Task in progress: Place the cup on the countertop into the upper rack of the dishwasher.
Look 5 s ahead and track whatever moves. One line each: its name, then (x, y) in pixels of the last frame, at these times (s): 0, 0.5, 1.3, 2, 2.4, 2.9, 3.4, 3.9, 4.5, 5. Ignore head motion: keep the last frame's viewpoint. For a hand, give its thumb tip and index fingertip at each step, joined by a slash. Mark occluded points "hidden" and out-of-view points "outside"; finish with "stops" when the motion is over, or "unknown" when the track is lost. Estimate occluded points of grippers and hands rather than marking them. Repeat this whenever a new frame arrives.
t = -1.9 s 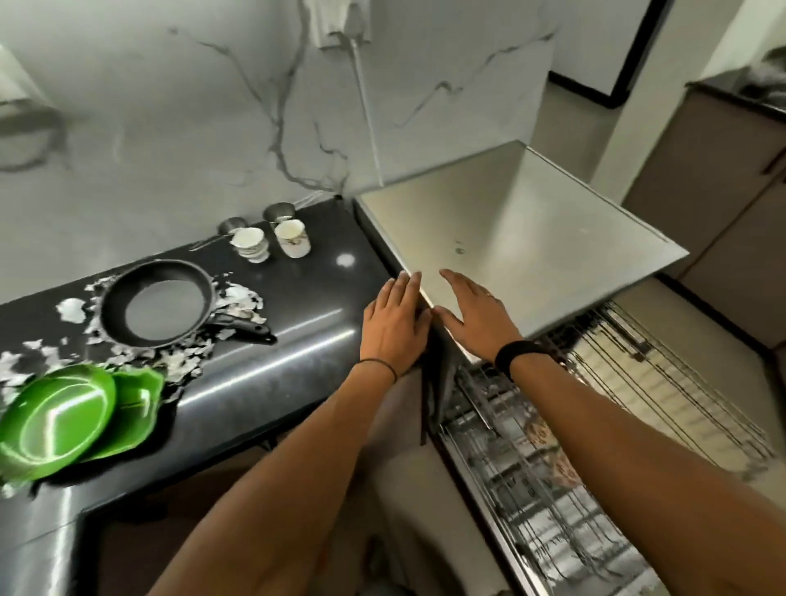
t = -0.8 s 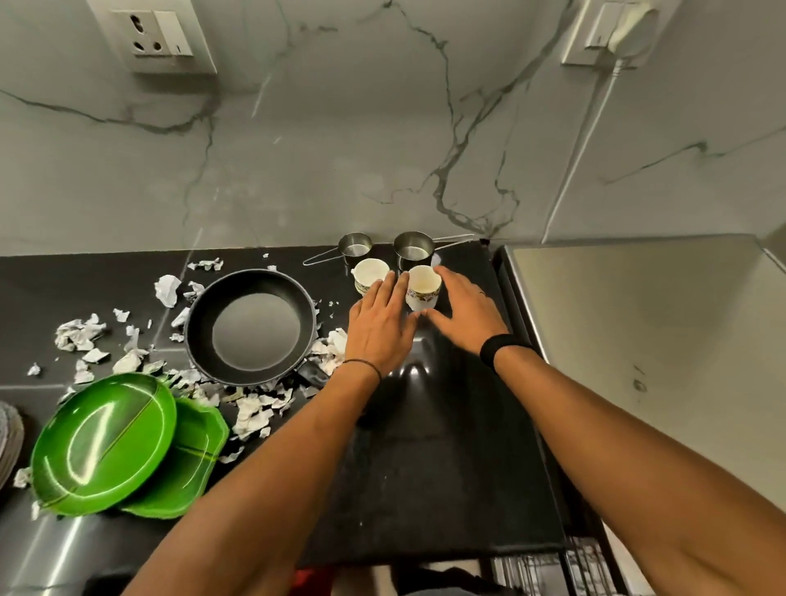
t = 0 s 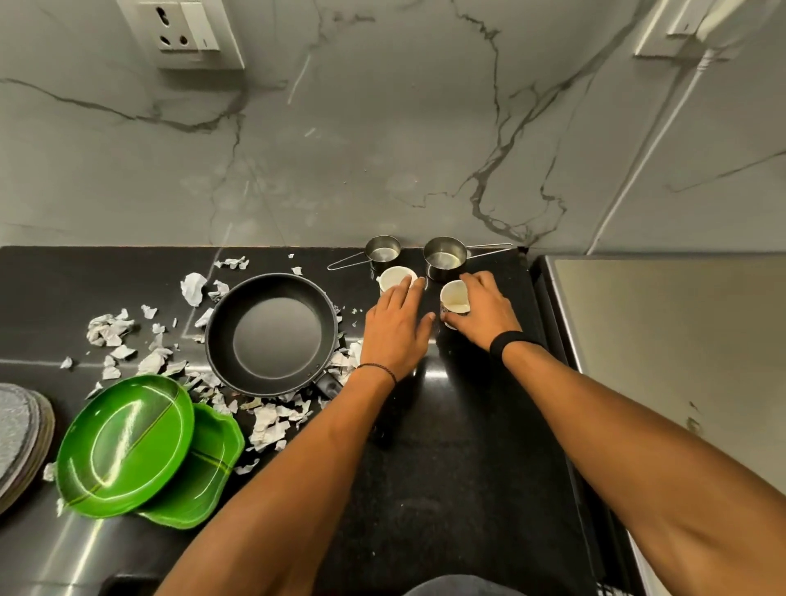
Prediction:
white cup with floral pattern: (456, 302) (547, 355) outside outside outside outside outside outside stops
left hand: (430, 313)/(418, 276) (528, 391)/(525, 333) outside outside outside outside outside outside outside outside
right hand: (441, 314)/(461, 280) (519, 363)/(567, 340) outside outside outside outside outside outside outside outside

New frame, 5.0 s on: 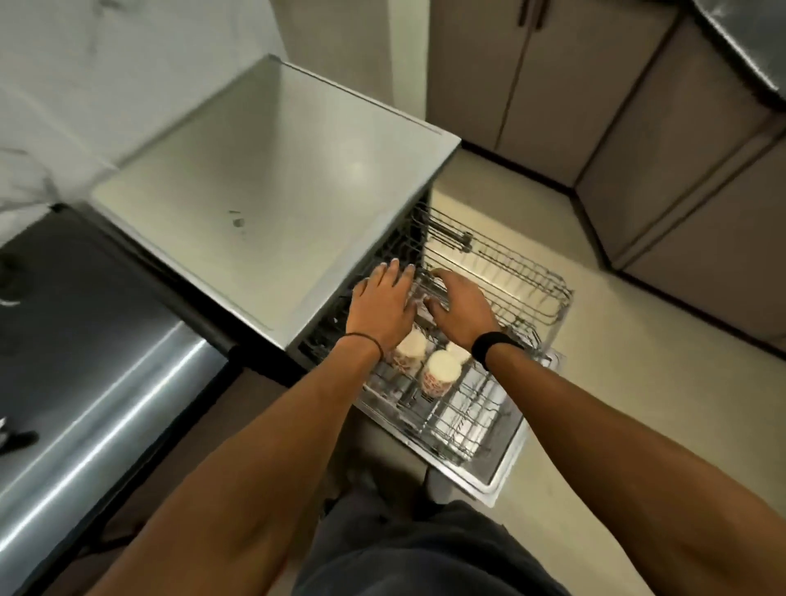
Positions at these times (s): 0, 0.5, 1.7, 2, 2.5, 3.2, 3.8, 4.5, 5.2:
small white teacup: outside outside outside outside outside (30, 341) (280, 307) (449, 277) (439, 314)
left hand: (413, 297)/(408, 261) (179, 285)/(133, 232) outside outside outside (80, 360)/(49, 314) (288, 329)/(284, 269) (444, 280)/(436, 265) (434, 312)/(438, 307)
right hand: (428, 299)/(436, 271) (192, 272)/(195, 228) outside outside outside (51, 365)/(45, 306) (267, 317)/(299, 270) (458, 279)/(463, 276) (446, 308)/(450, 315)

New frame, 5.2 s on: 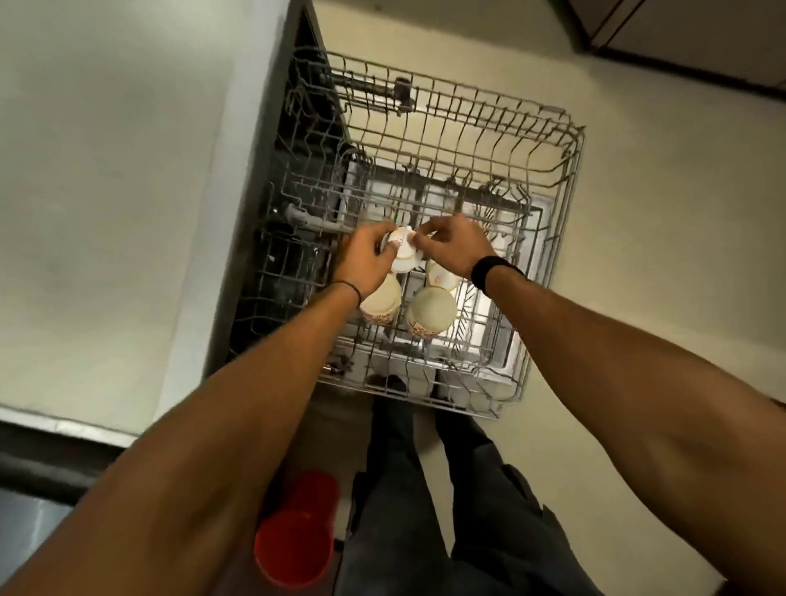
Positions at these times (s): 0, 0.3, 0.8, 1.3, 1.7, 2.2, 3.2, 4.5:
left hand: (396, 247)/(398, 233) (396, 249)/(400, 236) (387, 250)/(395, 237) (390, 245)/(396, 233) (389, 242)/(396, 232) (402, 260)/(402, 242) (418, 261)/(407, 218) outside
right hand: (411, 235)/(419, 239) (410, 240)/(420, 243) (402, 244)/(415, 245) (405, 241)/(415, 243) (402, 239)/(416, 241) (404, 246)/(416, 242) (427, 261)/(437, 225) outside

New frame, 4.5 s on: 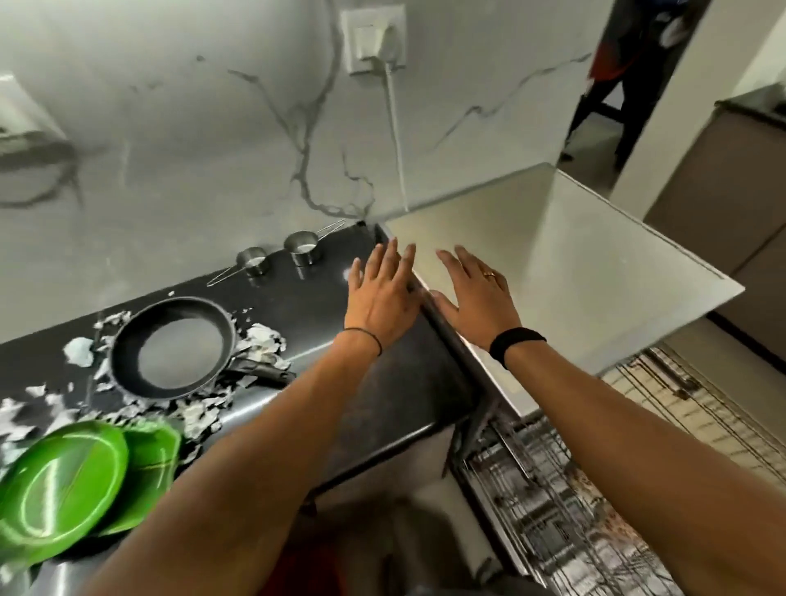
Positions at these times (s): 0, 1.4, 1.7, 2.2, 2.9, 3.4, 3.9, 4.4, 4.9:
larger steel measuring cup: (302, 246) (293, 238) (291, 246) (333, 246) (480, 311) (704, 403) outside outside outside
left hand: (418, 290)/(409, 245) (285, 262)/(261, 238) (292, 269)/(269, 233) (325, 274)/(328, 238) (475, 321)/(478, 286) (662, 407)/(701, 354) (785, 495)/outside outside (760, 461)/outside
right hand: (432, 290)/(444, 252) (307, 272)/(309, 265) (308, 261)/(310, 257) (341, 262)/(345, 251) (491, 348)/(494, 288) (660, 428)/(732, 382) outside outside (779, 464)/outside

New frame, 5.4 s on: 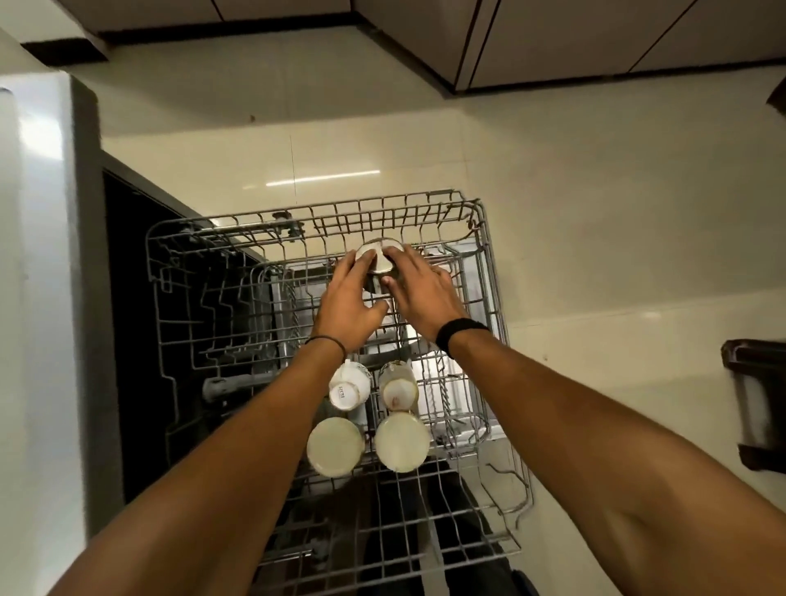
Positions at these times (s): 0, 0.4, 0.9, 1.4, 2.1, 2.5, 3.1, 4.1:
left hand: (383, 301)/(371, 251) (384, 278)/(373, 238) (381, 289)/(374, 235) (410, 332)/(391, 265) unknown
right hand: (390, 277)/(390, 246) (389, 263)/(390, 234) (388, 268)/(398, 231) (427, 318)/(437, 256) unknown

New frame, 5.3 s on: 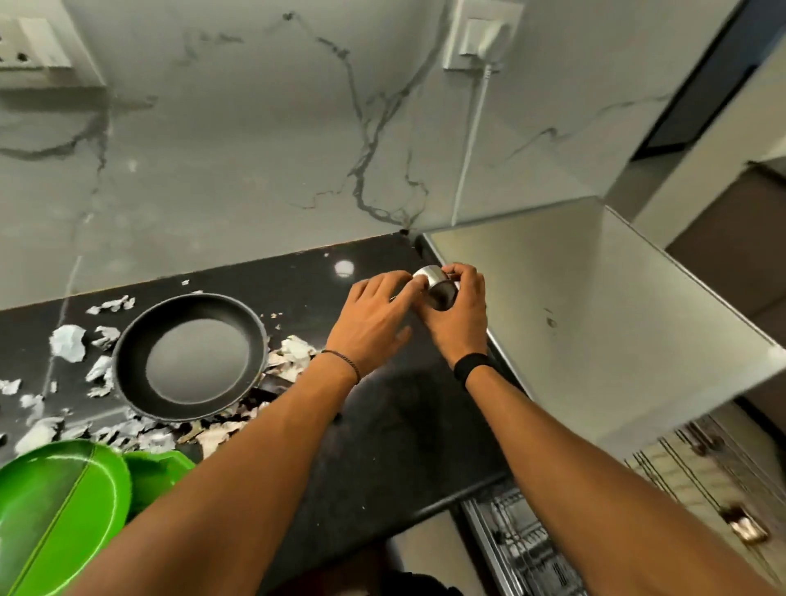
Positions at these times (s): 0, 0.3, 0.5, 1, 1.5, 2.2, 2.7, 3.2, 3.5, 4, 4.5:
smaller steel measuring cup: (434, 286) (534, 339) (598, 375) (757, 490) outside outside (771, 499) (722, 485) (713, 481) stops
left hand: (407, 332)/(417, 280) (496, 367)/(519, 320) (558, 396)/(587, 347) (719, 504)/(774, 458) outside outside (761, 508)/(774, 487) (718, 492)/(724, 478) (712, 486)/(717, 474) (733, 492)/(738, 478) outside
right hand: (411, 292)/(444, 271) (509, 345)/(549, 325) (575, 394)/(630, 363) (753, 537)/outside outside outside (770, 511)/outside (720, 497)/(732, 487) (714, 493)/(723, 483) (737, 507)/(752, 493) outside

